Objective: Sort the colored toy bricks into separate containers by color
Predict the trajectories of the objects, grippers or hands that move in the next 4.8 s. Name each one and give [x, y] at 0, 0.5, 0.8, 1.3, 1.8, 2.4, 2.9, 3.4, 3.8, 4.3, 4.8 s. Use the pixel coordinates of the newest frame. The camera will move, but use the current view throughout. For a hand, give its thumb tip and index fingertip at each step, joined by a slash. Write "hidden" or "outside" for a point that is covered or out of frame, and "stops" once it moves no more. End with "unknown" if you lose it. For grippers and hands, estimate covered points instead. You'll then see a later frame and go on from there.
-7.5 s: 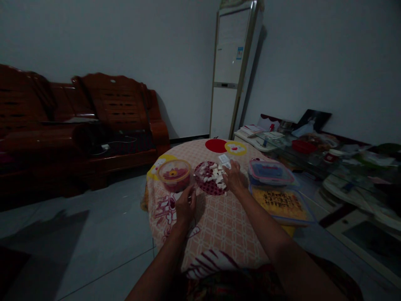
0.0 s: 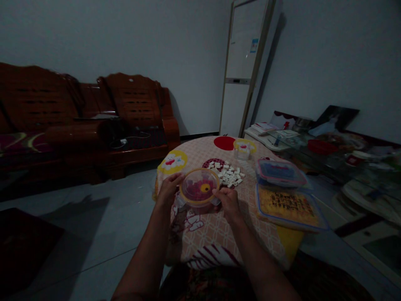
round clear plastic container: [200, 191] [200, 196] [200, 194] [193, 175] [189, 178] [189, 177] [215, 153] [224, 152] [223, 155] [212, 150] [207, 150]
round orange-rimmed lid: [200, 186] [223, 172] [251, 164] [244, 161] [203, 139] [200, 147] stops
bunch of red toy bricks: [200, 191] [200, 195] [204, 192] [198, 173] [185, 161] [186, 160] [219, 148] [233, 159] [234, 161] [226, 161] [229, 158]
left hand: [186, 175]/[184, 177] [190, 183]/[186, 176] [187, 188]/[186, 184] [185, 182]/[182, 171] [182, 184]/[178, 177] [183, 187]/[178, 174] [208, 163]/[201, 145] [210, 163]/[214, 148] [211, 162]/[211, 149] [205, 161]/[201, 147] [201, 163]/[194, 147]
right hand: [213, 189]/[217, 199] [242, 178]/[242, 187] [259, 178]/[258, 187] [245, 173]/[247, 179] [211, 144]/[209, 145] [216, 151]/[214, 146] [239, 178]/[239, 170] [238, 179]/[237, 172] [236, 177]/[236, 171] [222, 163]/[224, 160] [221, 180]/[222, 175]

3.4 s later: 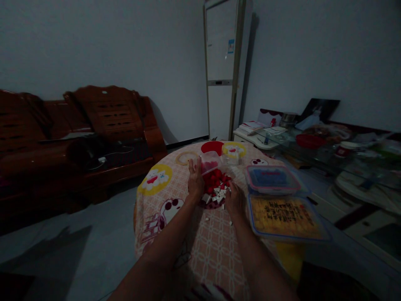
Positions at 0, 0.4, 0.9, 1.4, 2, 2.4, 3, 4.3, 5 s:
round clear plastic container: [210, 163] [208, 166] [195, 163] [190, 163] [190, 163] [186, 162] [184, 163] [210, 153] [211, 153]
bunch of red toy bricks: [214, 179] [213, 182] [206, 182] [205, 185] [205, 186] [205, 188] [206, 192] [205, 184] [205, 184]
left hand: [197, 177]/[199, 159] [197, 175]/[195, 161] [190, 175]/[182, 160] [186, 178]/[175, 162] [185, 180]/[175, 163] [183, 177]/[169, 164] [179, 180]/[165, 165] [200, 156]/[194, 149] [257, 171]/[250, 176]
right hand: [229, 190]/[228, 181] [227, 188]/[226, 181] [210, 174]/[212, 170] [210, 195]/[211, 189] [203, 201]/[203, 194] [215, 191]/[216, 183] [200, 174]/[198, 174] [219, 193]/[217, 189] [226, 200]/[222, 191]

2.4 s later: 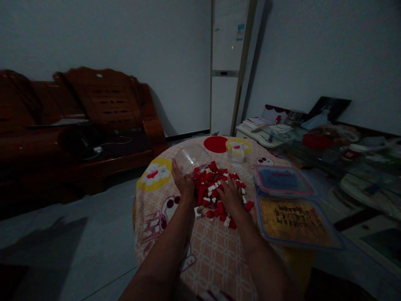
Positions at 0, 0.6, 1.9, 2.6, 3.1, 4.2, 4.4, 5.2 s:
round clear plastic container: [190, 158] [188, 159] [215, 148] stops
clear rectangular container: [282, 183] [282, 183] [282, 183] [279, 182] [257, 178] [224, 215] [225, 216] [214, 191]
pink-rimmed rectangular lid: [283, 179] [283, 179] [283, 179] [280, 179] [258, 174] [225, 212] [225, 212] [214, 187]
bunch of blue toy bricks: [280, 181] [280, 181] [280, 181] [278, 180] [257, 176] [225, 214] [225, 214] [214, 190]
left hand: [186, 174]/[172, 159] [182, 177]/[168, 159] [203, 151]/[198, 144] [267, 172]/[257, 176] [245, 170]/[242, 171] [213, 196]/[214, 193] [212, 197]/[214, 196] [190, 185]/[193, 182]
right hand: [219, 190]/[220, 181] [204, 171]/[201, 170] [224, 192]/[221, 187] [231, 200]/[227, 190] [241, 214]/[233, 207] [227, 182]/[229, 186] [227, 180]/[230, 185] [259, 185]/[253, 195]

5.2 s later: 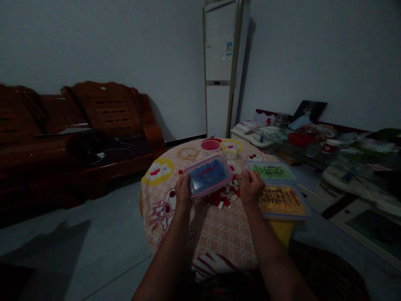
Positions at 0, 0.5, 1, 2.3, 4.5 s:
clear rectangular container: [209, 179] [211, 180] [212, 186] [208, 190] [213, 178]
pink-rimmed rectangular lid: [208, 176] [211, 176] [211, 182] [208, 185] hidden
bunch of blue toy bricks: [209, 177] [211, 178] [211, 184] [208, 187] [215, 171]
left hand: [188, 173]/[191, 173] [192, 175]/[195, 175] [191, 176]/[195, 176] [189, 176]/[189, 181] unknown
right hand: [242, 169]/[239, 179] [223, 183]/[226, 194] [238, 177]/[231, 173] [232, 185]/[231, 184] [233, 181]/[234, 173]

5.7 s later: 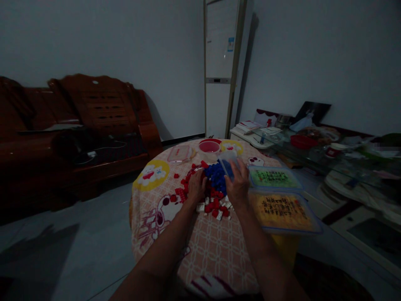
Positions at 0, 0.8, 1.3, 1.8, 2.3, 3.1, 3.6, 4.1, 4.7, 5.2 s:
clear rectangular container: [230, 165] [238, 165] [238, 170] [241, 171] [257, 158] [244, 153] [250, 157] stops
lidded container of green bricks: [274, 178] [274, 178] [274, 178] [274, 178] [274, 178] [274, 178] [274, 178] [272, 177] [271, 175] [243, 169]
left hand: [205, 178]/[204, 169] [220, 182]/[219, 174] [162, 173]/[158, 170] unknown
right hand: [228, 175]/[228, 160] [238, 174]/[239, 160] [241, 179]/[246, 165] [241, 180]/[245, 167] [261, 166]/[270, 157] [245, 151]/[248, 150] [289, 165]/[287, 163] [294, 172]/[293, 174] [291, 166]/[294, 165] [261, 154]/[264, 157]

